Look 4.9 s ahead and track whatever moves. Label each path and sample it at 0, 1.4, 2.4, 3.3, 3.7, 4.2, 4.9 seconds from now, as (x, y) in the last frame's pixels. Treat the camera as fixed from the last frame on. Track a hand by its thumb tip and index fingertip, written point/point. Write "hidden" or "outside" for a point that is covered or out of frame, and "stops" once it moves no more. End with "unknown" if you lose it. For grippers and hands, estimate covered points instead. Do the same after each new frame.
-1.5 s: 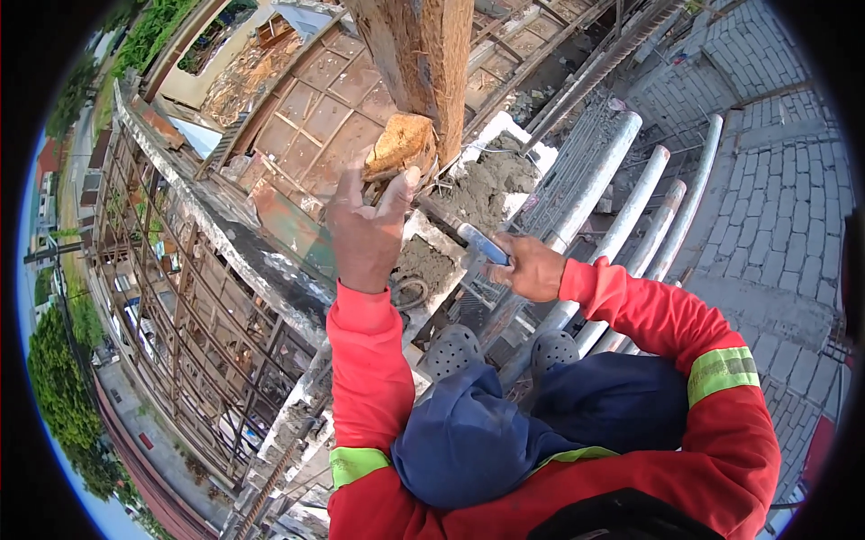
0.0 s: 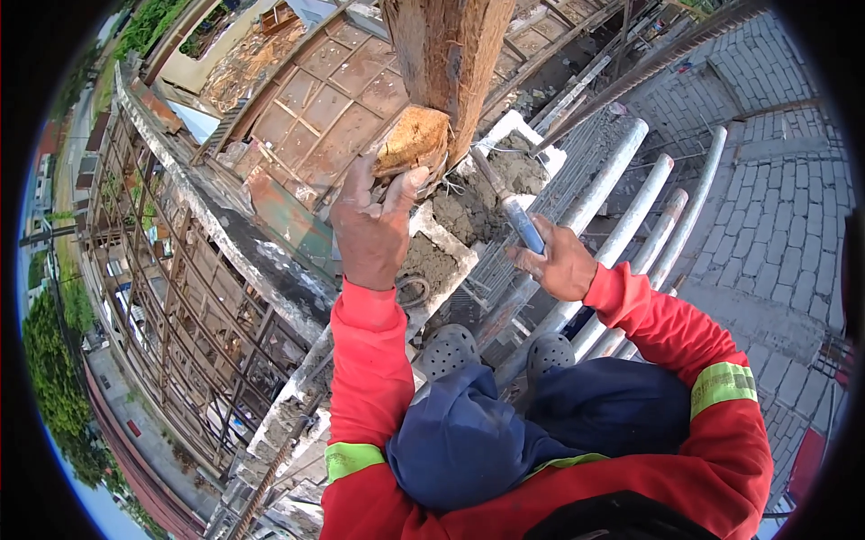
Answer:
blue-handled pliers: (514, 209) (542, 234) (602, 264) (579, 226) (565, 223) (547, 253) (427, 262)
left hand: (416, 171)/(392, 155) (413, 180)/(380, 156) (505, 180)/(497, 150) (462, 131)/(389, 31) (489, 131)/(403, 48) (485, 123)/(403, 41) (487, 129)/(416, 50)
right hand: (511, 252)/(519, 245) (556, 272)/(566, 253) (588, 271)/(589, 260) (569, 183)/(560, 186) (558, 178)/(548, 181) (534, 272)/(529, 228) (411, 297)/(392, 275)

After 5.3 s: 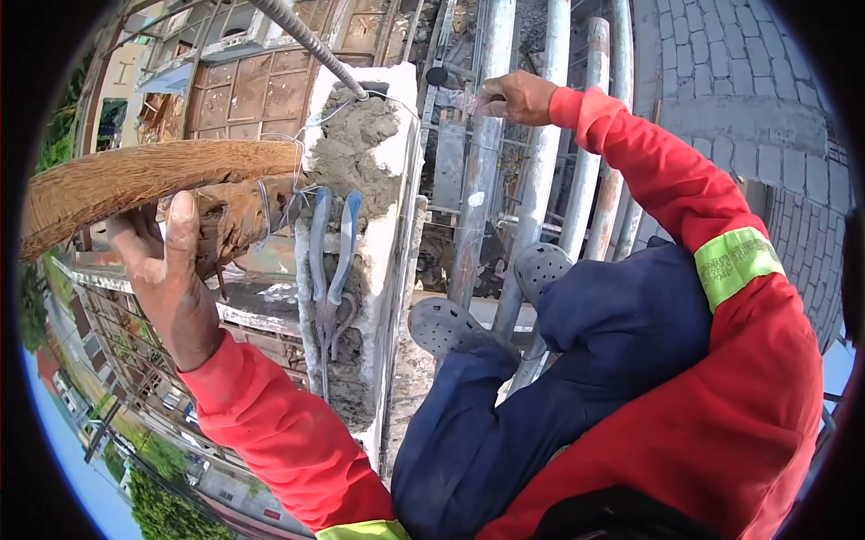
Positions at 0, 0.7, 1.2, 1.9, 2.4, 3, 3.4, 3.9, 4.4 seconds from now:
long thin tie wire: hidden (464, 144) (475, 135) (490, 125) (505, 115) (489, 127) (508, 146) (448, 128) (515, 156)
left hand: (179, 193)/(134, 167) (177, 205)/(131, 184) (179, 200)/(127, 186) (182, 226)/(170, 182) (177, 241)/(177, 195) (170, 203)/(142, 175) (185, 217)/(129, 182) (187, 205)/(142, 182) (172, 200)/(139, 179)
right hand: (484, 113)/(485, 106) (515, 165)/(513, 161) (516, 159)/(516, 156) (452, 136)/(448, 128) (517, 116)/(507, 112) (517, 169)/(516, 165) (461, 118)/(464, 105) (455, 131)/(443, 121) (543, 186)/(569, 196)

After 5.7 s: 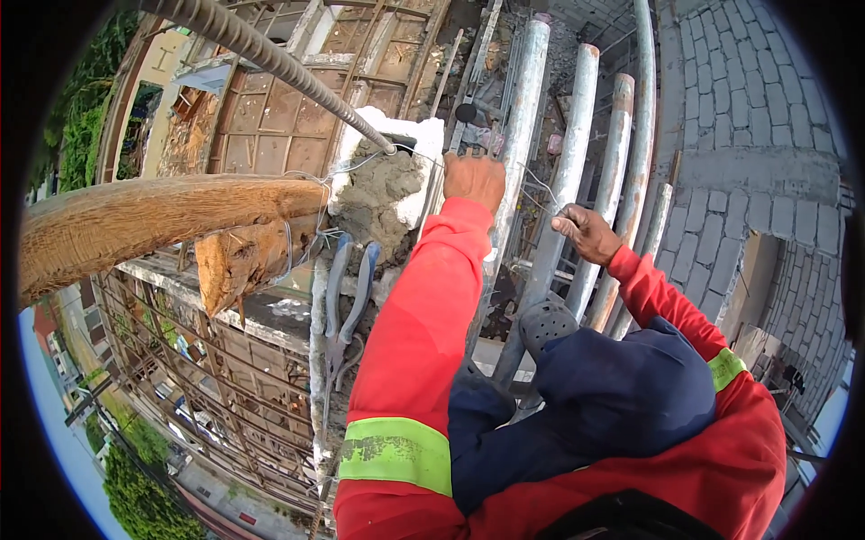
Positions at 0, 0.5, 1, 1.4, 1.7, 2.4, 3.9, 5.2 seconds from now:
long thin tie wire: (535, 178) (541, 173) (549, 122) (526, 79) (430, 33) (201, 156) (513, 303) (515, 313)
left hand: (489, 170)/(485, 178) (485, 168)/(483, 179) (508, 122)/(495, 126) (525, 133)/(509, 104) (429, 157)/(400, 119) (310, 143)/(342, 124) (392, 180)/(379, 150) (388, 177)/(378, 157)
right hand: (564, 213)/(564, 224) (546, 228)/(554, 222) (493, 139)/(491, 119) (502, 51)/(521, 56) outside outside (474, 147)/(492, 155) (489, 162)/(516, 190)

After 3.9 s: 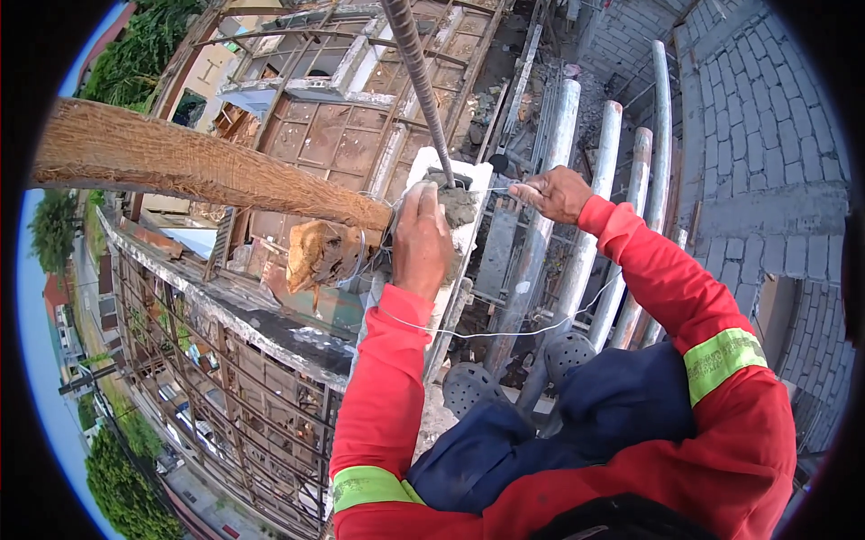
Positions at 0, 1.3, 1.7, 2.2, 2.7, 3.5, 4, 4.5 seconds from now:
long thin tie wire: (541, 328) (541, 339) (560, 340) (600, 362) (624, 206) (612, 126) (531, 152) (507, 168)
left hand: (447, 212)/(439, 186) (442, 210)/(435, 192) (440, 213)/(431, 193) (534, 225)/(533, 207) (537, 200)/(534, 201) (536, 194)/(531, 199) (511, 223)/(503, 227) (501, 227)/(497, 231)
right hand: (515, 191)/(528, 200) (525, 205)/(546, 232) (541, 216)/(557, 240) (572, 229)/(587, 249) (630, 319)/(629, 319) (671, 199)/(661, 198) (563, 122)/(558, 120) (590, 125)/(584, 121)

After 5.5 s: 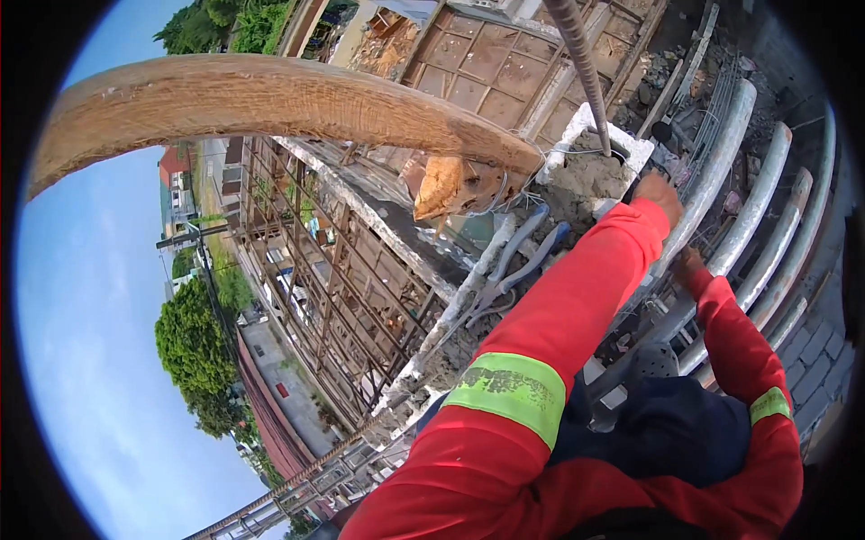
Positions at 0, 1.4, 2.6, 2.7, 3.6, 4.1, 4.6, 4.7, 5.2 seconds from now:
long thin tie wire: hidden hidden hidden hidden hidden (679, 205) (672, 244) stops
left hand: (666, 211)/(664, 211) (692, 196)/(687, 188) (672, 217)/(671, 218) (682, 231)/(678, 229) (692, 258)/(670, 215) (687, 256)/(667, 224) (680, 260)/(658, 233) stops
right hand: (670, 260)/(670, 249) (698, 263)/(700, 260) (702, 246)/(706, 245) (698, 229)/(702, 224) (683, 198)/(677, 187) (683, 184)/(675, 167) (677, 265)/(685, 257) (678, 273)/(687, 262) (666, 269)/(665, 265)

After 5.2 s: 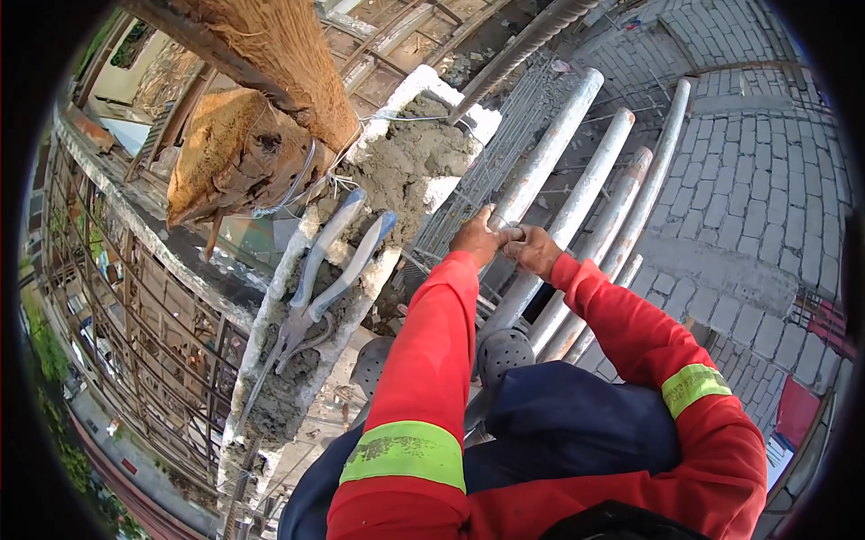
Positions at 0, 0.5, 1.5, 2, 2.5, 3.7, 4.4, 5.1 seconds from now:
long thin tie wire: (506, 225) (534, 220) (490, 188) (490, 247) (513, 260) (485, 169) (524, 236) (496, 173)
left hand: (509, 237)/(485, 210) (512, 235)/(487, 208) (510, 218)/(490, 206) (492, 229)/(484, 226) (523, 232)/(522, 231) (485, 220)/(480, 206) (525, 233)/(527, 231) (500, 238)/(485, 205)
right hand: (501, 252)/(497, 248) (565, 229)/(566, 226) (491, 181)/(481, 167) (494, 267)/(487, 256) (516, 264)/(503, 260) (488, 149)/(492, 145) (523, 242)/(509, 244) (485, 170)/(487, 152)

